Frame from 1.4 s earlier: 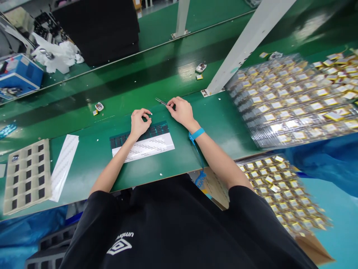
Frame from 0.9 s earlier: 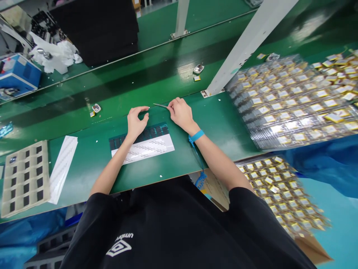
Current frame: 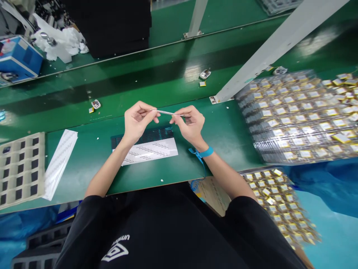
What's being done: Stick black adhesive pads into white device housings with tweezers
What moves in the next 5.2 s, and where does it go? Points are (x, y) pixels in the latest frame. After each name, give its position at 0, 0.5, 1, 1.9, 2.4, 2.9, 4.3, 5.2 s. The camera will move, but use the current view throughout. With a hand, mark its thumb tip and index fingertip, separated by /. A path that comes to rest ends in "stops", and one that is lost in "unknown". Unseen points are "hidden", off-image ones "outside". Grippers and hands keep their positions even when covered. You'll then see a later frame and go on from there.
metal tweezers: (169, 113) (199, 102) hidden hidden hidden hidden (176, 120) (158, 142)
white device housing with yellow battery: (205, 74) (205, 74) (201, 72) (151, 141) (148, 138) (144, 139) (145, 139) (148, 140)
left hand: (160, 110)/(154, 113) (174, 96)/(175, 99) (206, 69)/(201, 65) (156, 139)/(157, 132) (152, 140)/(157, 133) (150, 137)/(153, 137) (153, 138)/(152, 137) (157, 140)/(149, 139)
right hand: (173, 115)/(173, 115) (187, 91)/(177, 102) (167, 110)/(169, 106) (157, 140)/(154, 136) (159, 138)/(153, 137) (162, 137)/(152, 138) (168, 122)/(161, 113) (161, 138)/(153, 138)

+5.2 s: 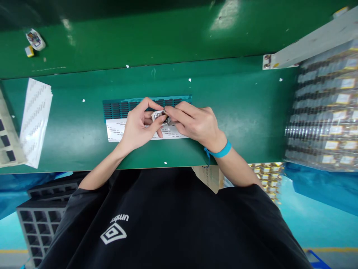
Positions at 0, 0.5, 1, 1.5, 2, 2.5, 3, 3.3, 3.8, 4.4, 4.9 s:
metal tweezers: (169, 118) (178, 105) (185, 98) (215, 122) (211, 120) (229, 116) (218, 117) (214, 116) (206, 120) (219, 98) (233, 91)
white device housing with yellow battery: (160, 117) (162, 119) (165, 119) (176, 128) (179, 128) (176, 127) (180, 129) (177, 128) (174, 128) (188, 117) (184, 116)
small black adhesive pad: hidden hidden hidden hidden hidden hidden hidden hidden hidden (191, 103) (208, 80)
left hand: (172, 117)/(160, 113) (172, 114)/(158, 117) (173, 116)/(169, 111) (175, 128)/(180, 127) (174, 128)/(180, 126) (179, 124)/(181, 120) (187, 139)/(189, 121) (184, 137)/(185, 120) (177, 129)/(182, 120) (185, 114)/(186, 113) (181, 113)/(185, 113)
right hand: (176, 113)/(163, 110) (168, 109)/(167, 120) (173, 99)/(172, 116) (207, 116)/(199, 121) (202, 118)/(193, 120) (226, 111)/(207, 114) (210, 112)/(197, 119) (203, 113)/(194, 119) (201, 116)/(188, 120) (214, 99)/(205, 109) (219, 93)/(209, 90)

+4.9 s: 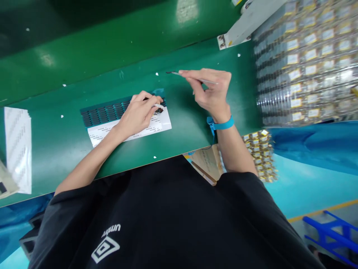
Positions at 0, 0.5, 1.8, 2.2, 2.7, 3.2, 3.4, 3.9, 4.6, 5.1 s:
metal tweezers: (193, 77) (171, 82) (144, 115) (148, 114) (158, 98) (173, 91) (163, 85) hidden hidden hidden
white device housing with yellow battery: (158, 110) (130, 92) (124, 94) (122, 91) (133, 97) (74, 57) stops
white device housing with yellow battery: hidden (229, 11) (229, 11) (229, 11) (229, 11) (229, 11) (229, 11) (229, 11) (199, 16) (127, 89)
small black adhesive pad: (168, 72) (133, 66) (122, 103) hidden hidden hidden hidden hidden hidden hidden
left hand: (157, 108)/(162, 107) (122, 88)/(126, 92) (119, 90)/(114, 104) (119, 90)/(115, 97) (129, 96)/(121, 94) (80, 82)/(79, 83) (71, 85)/(74, 92) (73, 91)/(75, 93) (73, 91)/(77, 92) (102, 89)/(101, 79)
right hand: (181, 82)/(175, 82) (163, 80)/(150, 74) (141, 114)/(127, 111) (143, 113)/(129, 107) (157, 99)/(142, 90) (161, 91)/(153, 92) (155, 90)/(158, 98) (161, 84)/(165, 73) (187, 24)/(200, 11) (137, 93)/(134, 73)

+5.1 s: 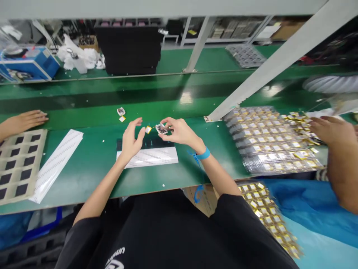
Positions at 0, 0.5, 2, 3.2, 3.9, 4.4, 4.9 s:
metal tweezers: hidden (165, 140) (168, 138) (170, 132) (163, 143) (165, 141) (169, 133)
white device housing with yellow battery: (162, 129) (155, 133) (153, 132) (154, 136) (154, 138) (155, 135) (159, 135)
left hand: (143, 128)/(143, 124) (159, 133)/(154, 137) (156, 136)/(153, 134) (158, 141)/(157, 138) (154, 142)/(154, 140) (159, 138)/(154, 140) (162, 143)/(156, 142)
right hand: (160, 134)/(160, 124) (160, 137)/(156, 135) (158, 135)/(158, 136) (170, 133)/(162, 128) (162, 139)/(157, 140) (161, 139)/(154, 139) (162, 132)/(160, 139)

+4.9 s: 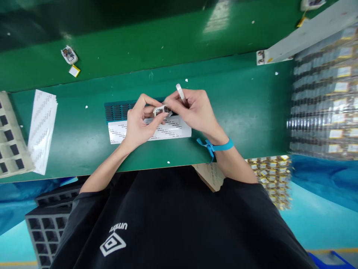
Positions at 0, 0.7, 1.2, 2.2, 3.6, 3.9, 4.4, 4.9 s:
metal tweezers: (182, 96) (206, 121) (205, 120) (221, 112) (214, 105) (211, 105) (240, 68) (172, 115)
white device housing with yellow battery: (162, 111) (170, 125) (170, 125) (180, 124) (178, 116) (179, 116) (170, 92) (143, 93)
small black adhesive pad: hidden hidden hidden hidden (187, 107) (187, 106) (204, 42) (150, 99)
left hand: (169, 114)/(159, 111) (172, 127)/(175, 124) (172, 127)/(175, 124) (186, 137)/(190, 118) (180, 115)/(184, 115) (179, 115)/(185, 113) (169, 95)/(173, 98) (146, 94)/(137, 99)
right hand: (170, 95)/(166, 105) (207, 114)/(196, 123) (205, 115)/(193, 122) (227, 103)/(204, 113) (212, 104)/(201, 105) (206, 107)/(200, 107) (230, 74)/(215, 65) (171, 117)/(159, 116)

